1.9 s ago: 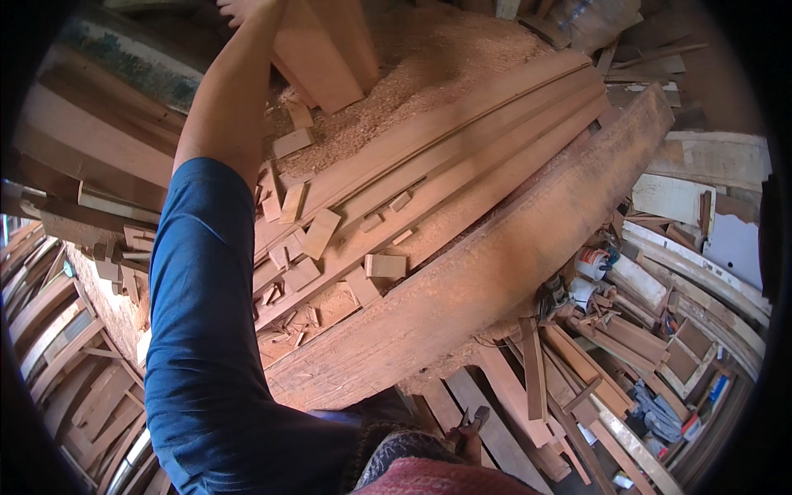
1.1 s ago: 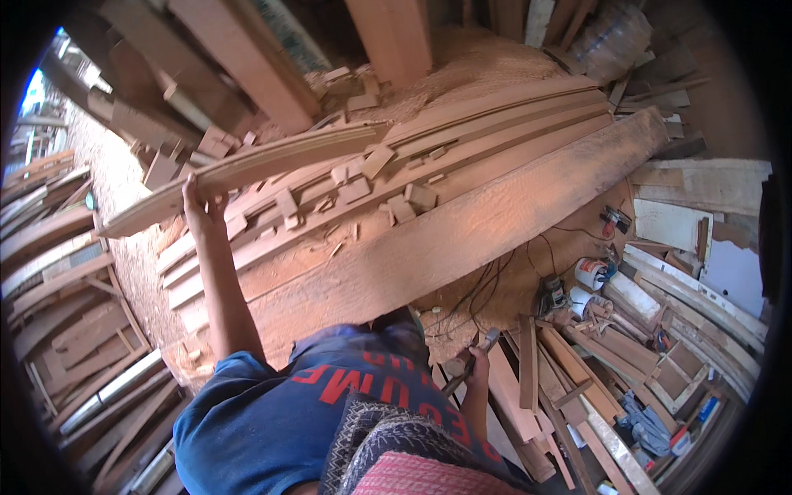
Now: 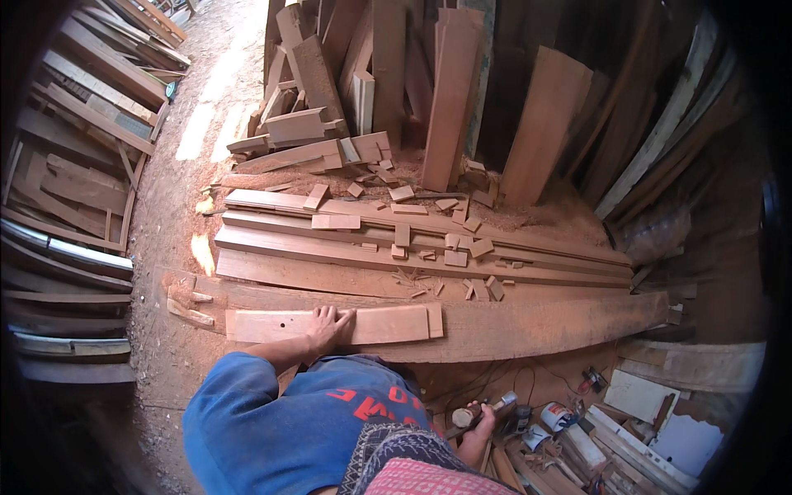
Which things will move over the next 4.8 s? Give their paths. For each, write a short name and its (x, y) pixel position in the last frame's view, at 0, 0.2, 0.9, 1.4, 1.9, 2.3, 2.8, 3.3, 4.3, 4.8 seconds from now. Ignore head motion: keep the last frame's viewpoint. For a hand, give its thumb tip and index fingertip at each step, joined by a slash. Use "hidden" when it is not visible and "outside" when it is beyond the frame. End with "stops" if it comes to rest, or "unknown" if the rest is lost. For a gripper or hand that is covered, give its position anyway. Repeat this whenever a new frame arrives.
short wooden plank with tenon ends: (334, 325) (325, 329) (389, 331) stops
wide chisel with wooden handle: (468, 415) (471, 415) (399, 439) (370, 458) (406, 381) (411, 362) (417, 359) (422, 339) (426, 297) (440, 283)
hatchet with dark handle: (495, 408) (504, 407) (438, 429) (372, 486) (342, 440) (357, 434) (382, 440) (395, 392) (427, 376) (380, 389)
left hand: (338, 332)/(352, 310) (329, 338)/(344, 315) (381, 441)/(423, 459) (355, 460)/(379, 472) (400, 394)/(423, 396) (404, 377)/(423, 376) (409, 371)/(426, 369) (420, 346)/(426, 343) (428, 317)/(433, 313) (441, 298)/(444, 295)
right hand: (484, 404)/(484, 404) (490, 404)/(491, 401) (420, 437)/(424, 421) (367, 478)/(367, 478) (340, 433)/(338, 433) (353, 425)/(350, 427) (373, 430)/(375, 433) (386, 383)/(391, 390) (415, 353)/(425, 358) (364, 386)/(378, 390)

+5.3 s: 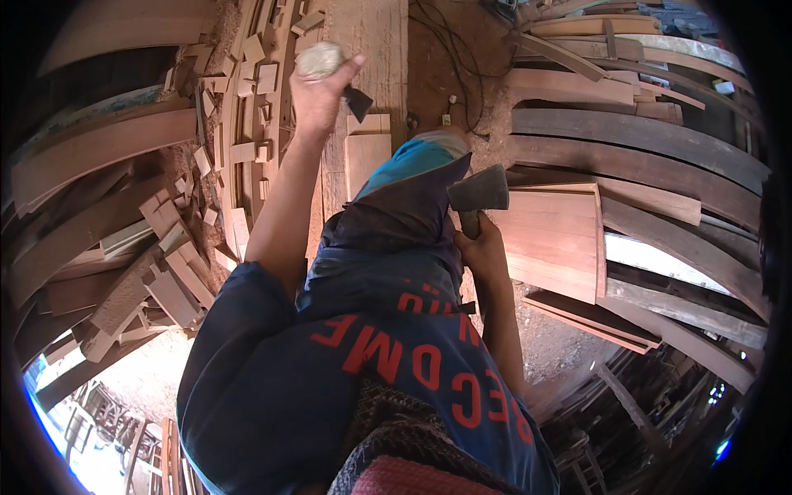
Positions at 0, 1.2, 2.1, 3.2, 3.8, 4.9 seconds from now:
wide chisel with wooden handle: (332, 74) (400, 103) (386, 86) (400, 80) (349, 79) (405, 133)
hatchet with dark handle: (470, 213) (695, 223) (500, 170) (625, 68) (491, 141) (457, 157)
left hand: (360, 65)/(351, 61) (415, 118)/(414, 103) (402, 92)/(402, 86) (413, 91)/(413, 81) (365, 96)/(362, 74) (422, 145)/(422, 123)
right hand: (456, 228)/(462, 214) (591, 164)/(589, 159) (481, 179)/(490, 172) (588, 9)/(597, 12) (477, 158)/(486, 144) (456, 175)/(467, 179)

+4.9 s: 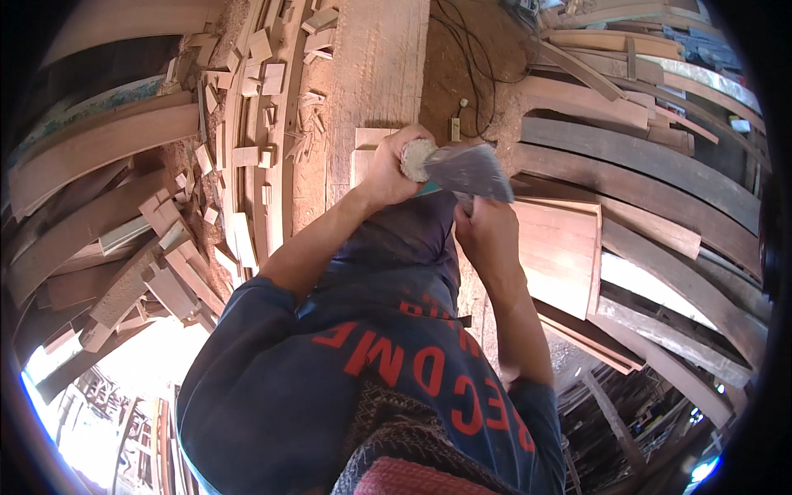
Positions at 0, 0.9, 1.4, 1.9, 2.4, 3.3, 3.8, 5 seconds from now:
short wooden plank with tenon ends: (364, 161) (364, 161) (364, 161) (364, 161) (364, 161) (366, 164) (366, 184) (345, 194)
wide chisel with wooden handle: (416, 158) (356, 139) (372, 133) (332, 109) (406, 152) (510, 225) (549, 243) (549, 221)
hatchet with dark handle: (467, 188) (418, 162) (483, 183) (444, 171) (522, 202) (533, 207) (566, 231) (563, 202)
left hand: (432, 171)/(434, 149) (380, 149)/(377, 135) (392, 149)/(388, 128) (357, 113)/(354, 105) (421, 167)/(417, 150) (393, 195)/(359, 167) (376, 223)/(342, 217) (379, 186)/(339, 164)
right hand: (463, 207)/(474, 211) (423, 183)/(424, 175) (470, 200)/(480, 193) (440, 193)/(448, 188) (485, 202)/(492, 189) (518, 222)/(519, 207) (554, 236)/(556, 230) (550, 211)/(554, 202)

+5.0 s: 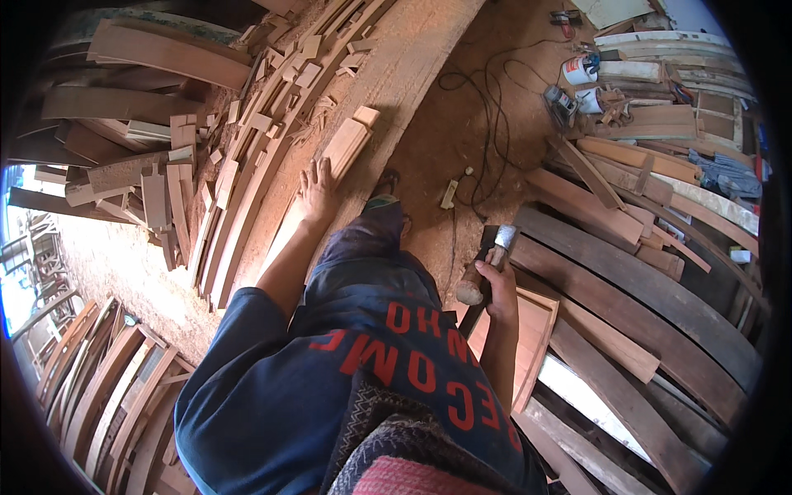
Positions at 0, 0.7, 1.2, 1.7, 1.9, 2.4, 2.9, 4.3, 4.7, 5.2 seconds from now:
short wooden plank with tenon ends: (319, 186) (325, 178) (338, 154) stops
wide chisel with wooden handle: (476, 272) (472, 261) (383, 222) (334, 100) (334, 103) (337, 109) (339, 122) (324, 135) (327, 145) (317, 103)
hatchet with dark handle: (496, 260) (493, 262) (418, 200) (408, 228) (403, 219) (438, 204) (420, 120) (347, 157) (347, 167) (386, 183)
left hand: (347, 190)/(324, 158) (315, 217)/(304, 182) (388, 241)/(407, 228) (347, 120)/(342, 107) (346, 122)/(341, 110) (350, 127)/(347, 115) (351, 138)/(346, 126) (342, 153)/(348, 134) (340, 155)/(342, 142) (337, 120)/(331, 110)
right hand: (479, 263)/(488, 258) (473, 272)/(483, 265) (402, 208)/(403, 201) (390, 223)/(396, 231) (383, 216)/(391, 223) (459, 179)/(477, 171) (368, 127)/(396, 130) (347, 166)/(352, 159) (341, 178)/(347, 182) (366, 189)/(377, 191)

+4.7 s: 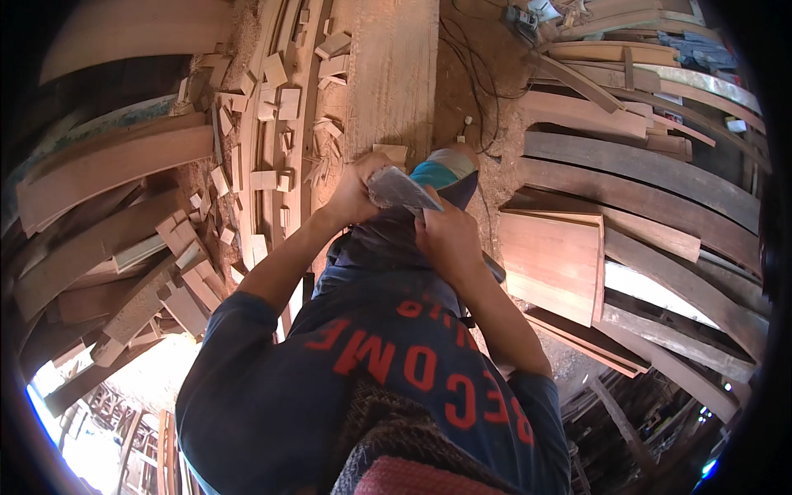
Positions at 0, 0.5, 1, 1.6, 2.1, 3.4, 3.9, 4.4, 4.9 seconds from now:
wide chisel with wooden handle: (377, 186) (342, 144) (367, 157) (405, 148) (404, 113) (433, 144) (425, 154) (421, 163) (425, 148)
hatchet with dark handle: (418, 204) (465, 204) (428, 190) (499, 213) (486, 211) (497, 254) (522, 257) (470, 219) (524, 221)
left hand: (397, 191)/(394, 177) (377, 154)/(363, 145) (385, 158)/(378, 151) (431, 164)/(422, 150) (435, 122)/(423, 109) (443, 172)/(453, 143) (434, 179)/(446, 150) (429, 188)/(445, 166) (471, 159)/(464, 137)
right hand: (419, 219)/(427, 221) (451, 220)/(459, 215) (427, 205)/(435, 201) (480, 232)/(491, 218) (472, 235)/(479, 214) (474, 274)/(489, 253) (494, 250)/(503, 241) (450, 226)/(459, 217) (499, 228)/(502, 221)

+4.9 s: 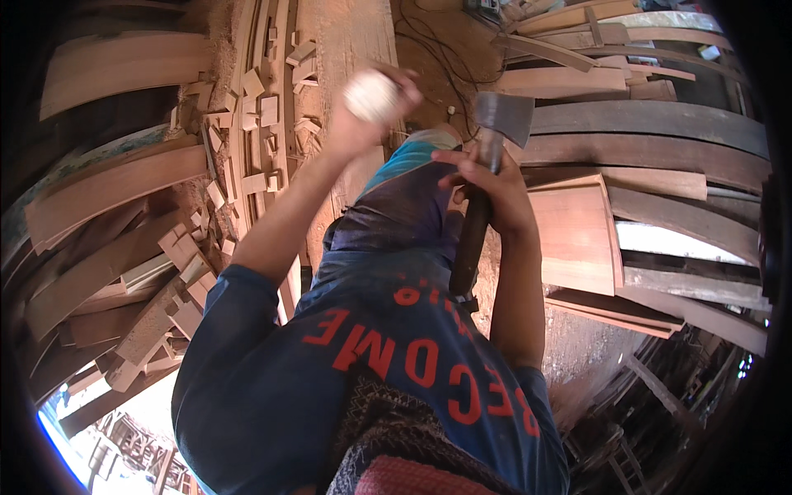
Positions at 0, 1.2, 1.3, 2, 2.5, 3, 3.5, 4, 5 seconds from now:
short wooden plank with tenon ends: (360, 173) (372, 196) (369, 198) (250, 289) (355, 235) (361, 225) (364, 181) stops
wide chisel with wooden handle: (374, 100) (550, 196) (549, 185) (528, 154) (532, 156) (534, 152) (500, 186) (334, 110) (353, 169)
hatchet with dark handle: (491, 151) (562, 178) (558, 161) (533, 128) (538, 129) (538, 124) (500, 145) (499, 199) (395, 173)
left hand: (418, 100)/(409, 84) (390, 212)/(346, 205) (389, 219)/(346, 204) (182, 325)/(189, 347) (364, 281)/(341, 316) (393, 263)/(344, 259) (459, 214)/(478, 162) (369, 101)/(355, 96) (379, 167)/(369, 156)
right hand: (466, 162)/(471, 158) (550, 179)/(547, 178) (546, 166)/(546, 164) (525, 137)/(524, 135) (527, 140)/(528, 135) (532, 140)/(534, 133) (493, 162)/(483, 157) (486, 200)/(489, 204) (408, 199)/(412, 184)

